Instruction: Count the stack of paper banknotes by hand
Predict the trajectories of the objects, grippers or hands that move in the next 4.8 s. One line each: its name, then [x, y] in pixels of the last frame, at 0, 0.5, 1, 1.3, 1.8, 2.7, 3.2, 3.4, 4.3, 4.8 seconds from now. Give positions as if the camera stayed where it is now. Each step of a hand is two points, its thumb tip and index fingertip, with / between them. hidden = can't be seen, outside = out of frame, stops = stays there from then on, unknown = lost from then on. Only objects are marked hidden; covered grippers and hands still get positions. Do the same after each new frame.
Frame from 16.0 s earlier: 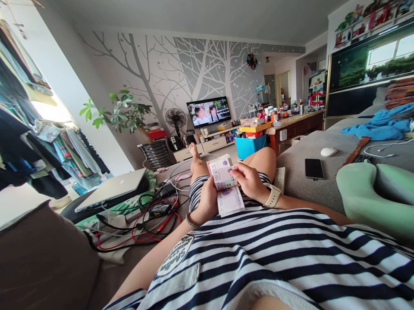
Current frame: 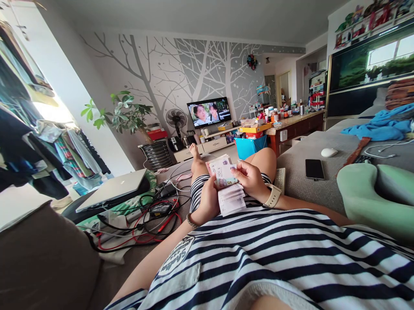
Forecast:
white remote control: [280, 179] [280, 179] [280, 179] [280, 179] [275, 180] [290, 168] [294, 167] stops
left hand: [220, 170]/[223, 165] [220, 173]/[223, 173] stops
right hand: [228, 170]/[236, 176] [231, 167]/[232, 171] [231, 166]/[233, 174] [229, 171]/[232, 178] [271, 168]/[278, 170] [283, 163]/[286, 167] [244, 151]/[252, 154] [225, 169]/[233, 170] [225, 169]/[235, 175] [227, 169]/[233, 175]

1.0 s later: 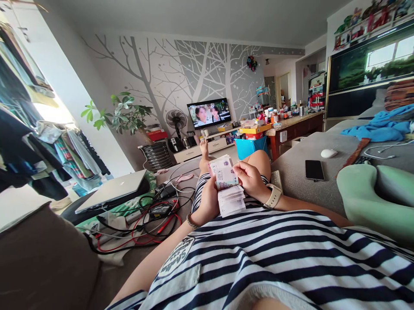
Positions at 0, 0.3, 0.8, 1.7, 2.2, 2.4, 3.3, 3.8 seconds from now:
white remote control: [276, 179] [276, 179] [275, 181] [290, 169] [295, 168] stops
right hand: [231, 167]/[234, 175] [230, 172]/[232, 180] [271, 169]/[279, 171] [283, 164]/[287, 168] [245, 153]/[252, 156] [225, 170]/[233, 172] [226, 170]/[236, 177] [227, 170]/[234, 176]

